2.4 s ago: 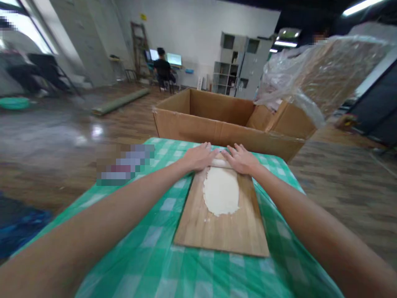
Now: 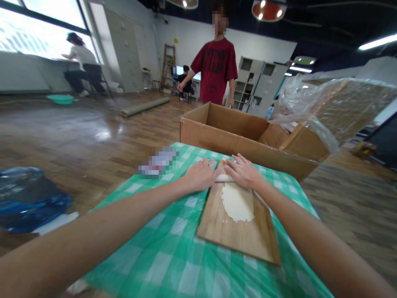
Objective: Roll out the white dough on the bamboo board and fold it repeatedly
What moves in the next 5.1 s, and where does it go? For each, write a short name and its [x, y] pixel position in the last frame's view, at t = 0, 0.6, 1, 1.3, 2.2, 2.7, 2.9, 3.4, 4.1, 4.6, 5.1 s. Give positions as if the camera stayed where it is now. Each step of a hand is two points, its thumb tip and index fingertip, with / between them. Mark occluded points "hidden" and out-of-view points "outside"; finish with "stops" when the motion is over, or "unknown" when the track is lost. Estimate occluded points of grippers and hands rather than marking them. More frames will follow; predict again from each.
wooden rolling pin: [222, 178] [229, 193] [230, 174] [229, 184] [231, 179] [230, 195] [233, 198] [236, 179] [237, 201] [227, 182] [232, 194]
left hand: [219, 173]/[217, 169] [229, 205]/[227, 183] [230, 173]/[231, 165] [229, 183]/[224, 175] [228, 172]/[223, 172] [223, 202]/[221, 191] [225, 197]/[224, 188] [234, 174]/[232, 165] [231, 220]/[228, 197] [225, 173]/[219, 170] [226, 200]/[222, 188]

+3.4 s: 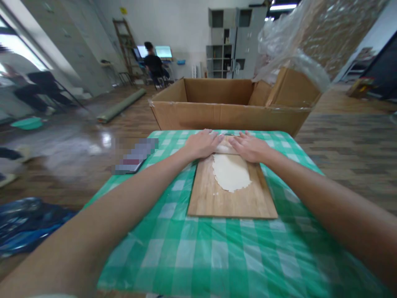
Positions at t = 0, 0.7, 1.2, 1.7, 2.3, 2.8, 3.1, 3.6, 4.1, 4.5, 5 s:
wooden rolling pin: [224, 149] [224, 170] [214, 154] [220, 164] [211, 158] [212, 157] [218, 171] [226, 149] [225, 148] [217, 165] [216, 171]
left hand: [220, 144]/[217, 136] [220, 189]/[215, 168] [208, 146]/[204, 145] [213, 172]/[209, 162] [204, 149]/[197, 151] [204, 155]/[202, 154] [211, 181]/[208, 163] [222, 139]/[216, 140] [220, 137]/[213, 142] [212, 178]/[205, 163] [214, 181]/[202, 162]

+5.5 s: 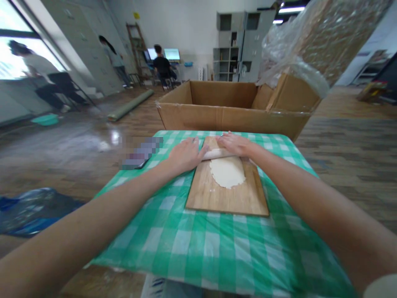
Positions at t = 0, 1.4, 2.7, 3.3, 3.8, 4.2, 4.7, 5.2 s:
wooden rolling pin: [215, 154] [219, 162] [219, 173] [218, 157] [221, 171] [216, 180] [227, 157] [228, 156]
left hand: [208, 150]/[204, 147] [214, 153]/[208, 150] [216, 174]/[206, 158] [213, 147]/[208, 145] [218, 176]/[214, 159] [213, 203]/[212, 170] [226, 147]/[221, 144] [224, 147]/[218, 145]
right hand: [216, 141]/[215, 142] [226, 158]/[224, 152] [227, 188]/[229, 161] [224, 143]/[223, 145] [228, 190]/[234, 163] [231, 227]/[234, 181] [231, 153]/[235, 143] [234, 149]/[233, 148]

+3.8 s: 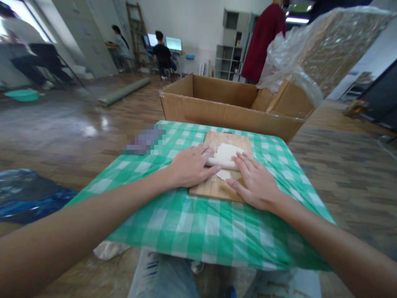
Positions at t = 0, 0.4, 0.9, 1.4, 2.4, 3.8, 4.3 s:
wooden rolling pin: [221, 163] [218, 171] [226, 153] [228, 152] [221, 174] [224, 142] [225, 148]
left hand: [220, 168]/[215, 152] [214, 191]/[213, 162] [227, 143]/[222, 140] [225, 142]/[219, 141] [219, 209]/[218, 171] [222, 123]/[216, 129] [223, 140]/[221, 142]
right hand: [228, 180]/[234, 158] [230, 211]/[234, 173] [231, 148]/[235, 140] [234, 145]/[232, 144] [235, 217]/[240, 175] [229, 129]/[230, 133] [231, 147]/[229, 143]

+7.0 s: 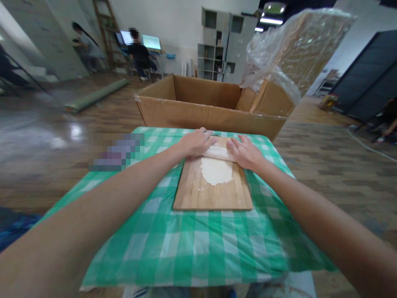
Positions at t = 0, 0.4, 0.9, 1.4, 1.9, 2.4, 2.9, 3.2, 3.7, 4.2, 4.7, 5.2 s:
wooden rolling pin: [217, 153] [216, 150] [218, 165] [216, 167] [217, 152] [214, 145] [214, 148] [217, 153] [217, 169] [217, 176] [215, 180] [217, 183]
right hand: [229, 148]/[228, 144] [228, 139]/[228, 140] [229, 171]/[230, 155] [220, 189]/[230, 159] [221, 145]/[224, 137] [223, 131]/[222, 131] [222, 141]/[222, 141] [226, 153]/[226, 148] [230, 190]/[230, 168] [235, 189]/[231, 171] [238, 195]/[232, 180] [238, 202]/[232, 185]

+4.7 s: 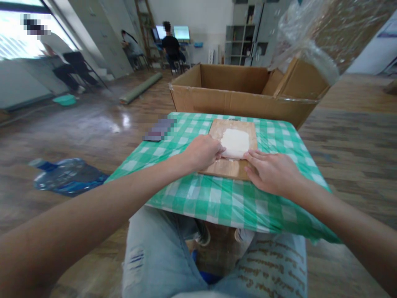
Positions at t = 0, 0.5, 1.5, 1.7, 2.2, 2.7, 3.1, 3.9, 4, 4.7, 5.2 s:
wooden rolling pin: [231, 154] [232, 156] [232, 132] [234, 127] [234, 128] [231, 135] [232, 133] [232, 130] [233, 131] [231, 130] [235, 128]
left hand: [219, 155]/[219, 155] [220, 158]/[223, 160] [231, 119]/[227, 123] [231, 114]/[227, 118] [232, 119]/[228, 121] [227, 137]/[224, 132] [229, 130]/[226, 127] [230, 122]/[228, 124] [229, 125]/[227, 125] [228, 124]/[226, 121] [230, 119]/[227, 122]
right hand: [249, 167]/[246, 156] [248, 173]/[245, 160] [239, 126]/[239, 125] [239, 121]/[240, 120] [238, 124]/[239, 123] [233, 144]/[241, 131] [234, 134]/[240, 127] [239, 126]/[240, 127] [236, 131]/[241, 129] [238, 128]/[240, 126] [242, 123]/[242, 124]

